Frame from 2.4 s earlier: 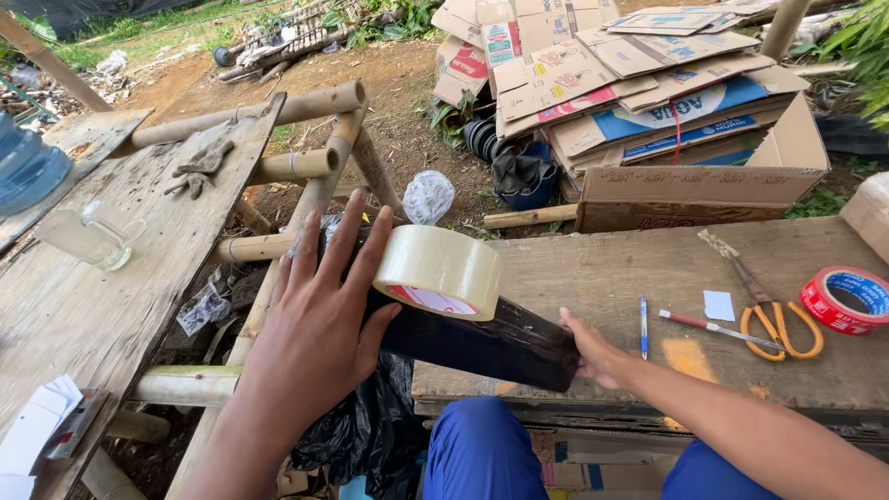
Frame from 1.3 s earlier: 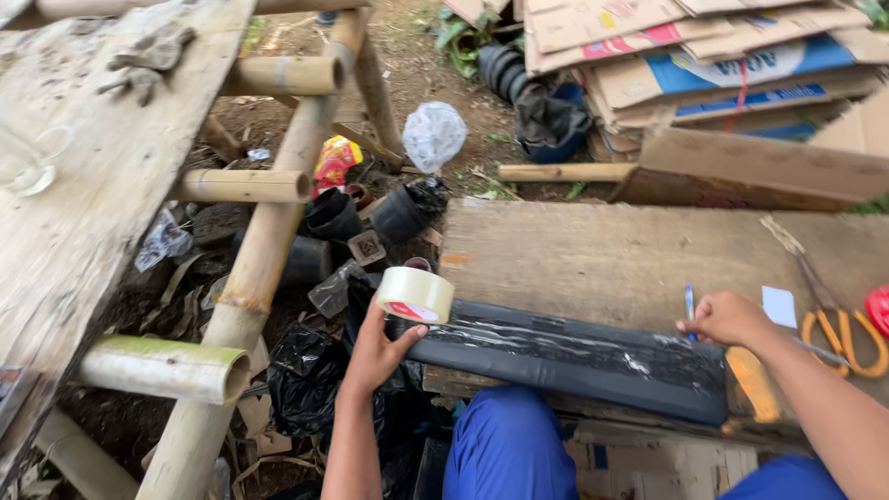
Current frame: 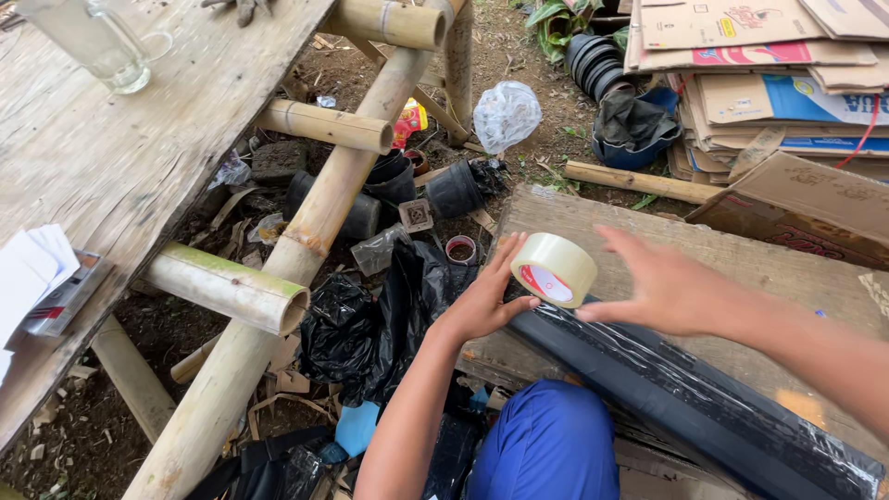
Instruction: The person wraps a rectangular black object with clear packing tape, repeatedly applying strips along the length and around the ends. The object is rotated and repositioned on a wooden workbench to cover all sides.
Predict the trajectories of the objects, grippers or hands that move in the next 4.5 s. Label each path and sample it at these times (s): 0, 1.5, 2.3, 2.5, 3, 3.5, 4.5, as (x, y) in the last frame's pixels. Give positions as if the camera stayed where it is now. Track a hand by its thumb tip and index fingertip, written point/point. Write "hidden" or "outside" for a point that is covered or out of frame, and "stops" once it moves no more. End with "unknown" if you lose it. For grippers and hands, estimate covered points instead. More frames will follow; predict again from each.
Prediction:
long black wrapped box: (681, 403) (652, 377) (640, 382) (650, 384) (669, 380) (681, 373) outside
clear packing tape roll: (553, 269) outside (846, 486) (832, 478) (838, 474) (850, 482) outside
left hand: (538, 306)/(525, 236) (523, 249)/(526, 261) (516, 253)/(526, 231) (518, 259)/(519, 237) (578, 264)/(543, 239) outside/(884, 416) outside
right hand: (585, 316)/(601, 225) outside (884, 472)/(873, 488) (869, 462)/(856, 471) (877, 461)/(864, 476) outside/(875, 476) outside/(854, 436)

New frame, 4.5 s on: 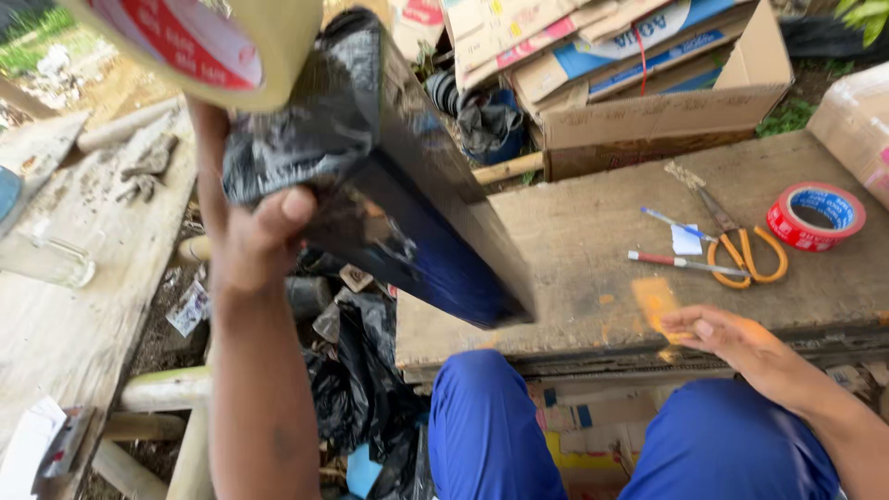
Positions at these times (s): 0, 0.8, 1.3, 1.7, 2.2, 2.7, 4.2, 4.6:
long black wrapped box: (396, 187) (496, 317) (494, 304) (515, 300) (526, 281) (524, 281) (509, 358) (458, 356)
clear packing tape roll: (195, 42) (455, 149) (573, 126) (555, 129) (663, 105) (708, 144) (490, 276) (408, 302)
left hand: (310, 207)/(225, 52) (493, 338)/(401, 157) (351, 183)/(432, 178) (429, 162)/(442, 188) (428, 156)/(436, 194) (420, 165)/(425, 203) (441, 342)/(397, 205) (387, 366)/(333, 238)
right hand: (705, 329)/(670, 325) (456, 183)/(452, 89) (616, 8)/(622, 107) outside/(607, 130) outside/(656, 39) (708, 49)/(712, 109) (480, 209)/(458, 252) (570, 260)/(560, 267)

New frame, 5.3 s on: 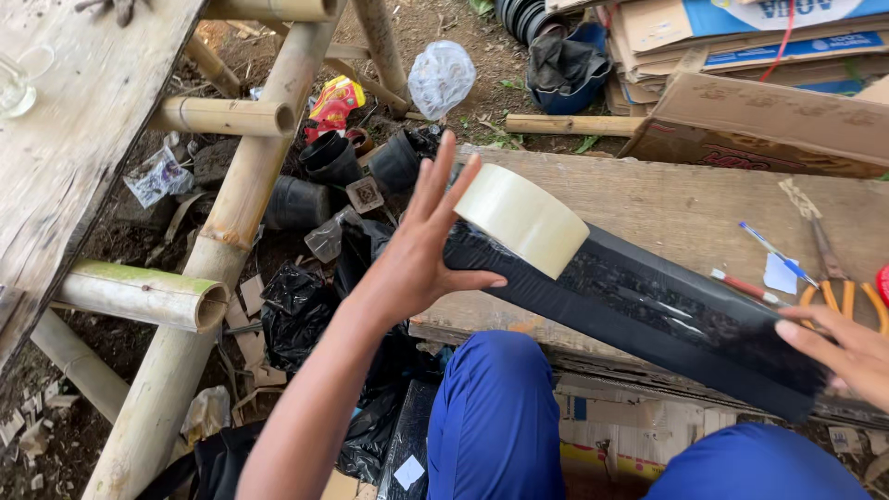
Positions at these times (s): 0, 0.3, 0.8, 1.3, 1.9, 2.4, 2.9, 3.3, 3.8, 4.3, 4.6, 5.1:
long black wrapped box: (632, 312) (609, 323) (594, 321) (583, 316) (598, 313) (596, 318) (588, 324) (586, 328) (614, 324) (640, 317) (632, 317) (632, 319)
clear packing tape roll: (521, 218) (471, 229) (466, 228) (496, 239) (623, 258) (823, 357) (800, 379) (792, 377) (791, 377) (793, 372) (813, 372) (820, 375)
left hand: (500, 288)/(478, 156) (469, 282)/(450, 198) (466, 281)/(449, 207) (439, 219)/(451, 218) (441, 208)/(449, 222) (441, 212)/(450, 226) (440, 214)/(444, 228) (436, 213)/(430, 191) (529, 270)/(495, 220) (694, 355)/(652, 272) (757, 375)/(711, 292) (800, 380)/(796, 320)
right hand: (773, 333)/(774, 323) (750, 335)/(759, 331) (467, 259)/(491, 180) (507, 271)/(514, 236) (610, 286)/(627, 260) (815, 332)/(793, 339) (805, 360)/(810, 376) (816, 353)/(810, 372) (818, 359)/(808, 376) (811, 358)/(818, 378) (833, 354)/(836, 371) (818, 349)/(830, 373)

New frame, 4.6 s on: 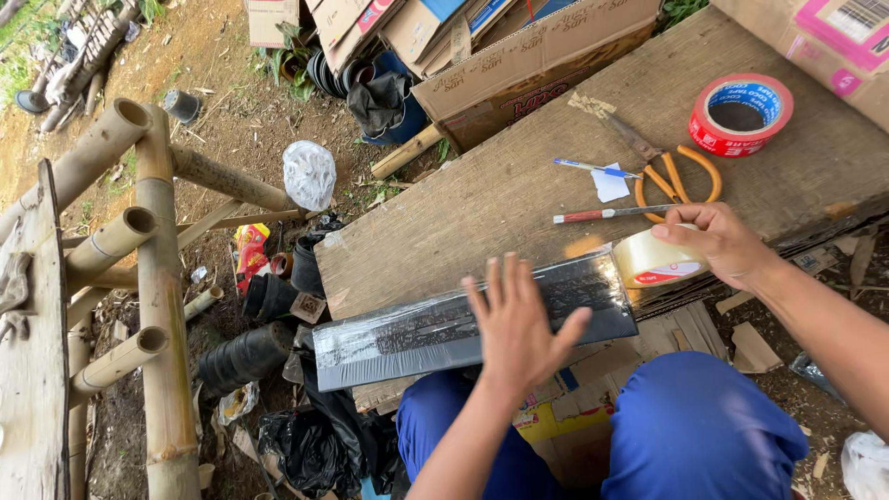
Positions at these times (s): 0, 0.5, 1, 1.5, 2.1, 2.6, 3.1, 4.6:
long black wrapped box: (465, 328) (463, 328) (460, 331) (476, 323) (454, 340) (432, 335) (440, 337) (433, 328)
clear packing tape roll: (658, 257) (661, 259) (669, 269) (661, 274) (640, 320) (643, 326) (645, 333) (675, 360)
left hand: (587, 310)/(518, 260) (627, 288)/(593, 239) (632, 312)/(572, 249) (385, 348)/(339, 322) (356, 324)/(304, 306) (615, 375)/(594, 297) (607, 354)/(601, 301) (699, 408)/(637, 336)
right hand: (661, 233)/(675, 245) (644, 239)/(669, 251) (653, 248)/(673, 264) (652, 252)/(664, 268) (645, 298)/(663, 319) (635, 312)/(650, 325) (649, 316)/(651, 335) (711, 330)/(657, 329)

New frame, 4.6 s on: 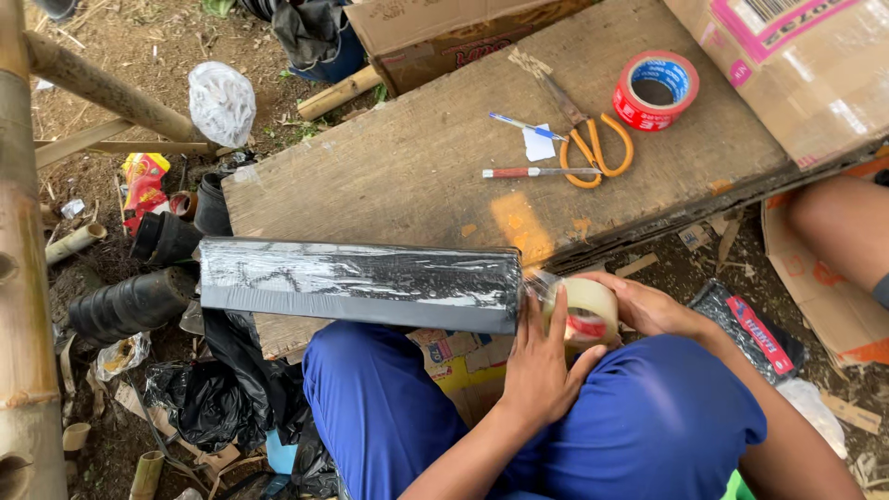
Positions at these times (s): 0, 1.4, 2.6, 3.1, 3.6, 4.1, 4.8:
long black wrapped box: (361, 283) (361, 283) (361, 283) (359, 291) (362, 293) (352, 273) (266, 287)
clear packing tape roll: (583, 311) (562, 309) hidden (489, 377) (306, 433) (325, 409) (354, 403)
thin knife with red handle: (539, 172) (584, 273) (542, 180) (490, 181) stops
left hand: (599, 352)/(551, 288) (590, 326)/(537, 277) (543, 387)/(524, 343) (506, 388)/(480, 330) (277, 440)/(290, 344) (276, 427)/(293, 370) (326, 406)/(324, 358)
right hand: (615, 282)/(570, 284) (595, 281)/(576, 275) (532, 166)/(549, 139) (522, 269)/(521, 286) (485, 281)/(464, 219) (309, 339)/(257, 275) (116, 318)/(13, 182)

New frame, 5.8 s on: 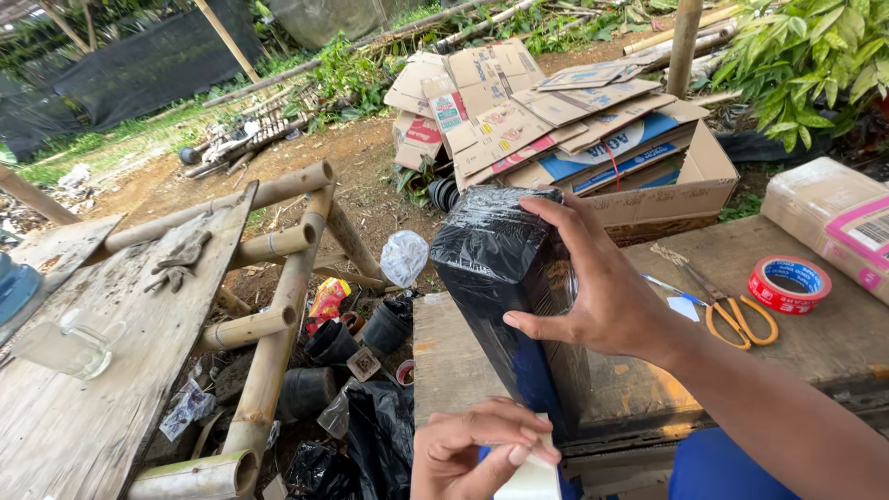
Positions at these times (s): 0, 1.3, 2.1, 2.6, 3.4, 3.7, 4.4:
long black wrapped box: (514, 306) (504, 348) (525, 340) (529, 338) (530, 326) (529, 334) (534, 333)
clear packing tape roll: (528, 475) (515, 207) (461, 164) (472, 181) (472, 181) (506, 183) (507, 182)
left hand: (523, 449)/(530, 445) (339, 166)/(357, 161) (494, 273)/(467, 209) (375, 173)/(409, 174) (448, 201)/(460, 217) (456, 207)/(468, 220) (472, 210)/(481, 223)
right hand: (510, 324)/(526, 200) (524, 271)/(511, 212) (477, 229)/(498, 147) (485, 240)/(501, 154) (508, 230)/(503, 159) (538, 203)/(532, 155) (541, 202)/(537, 142)

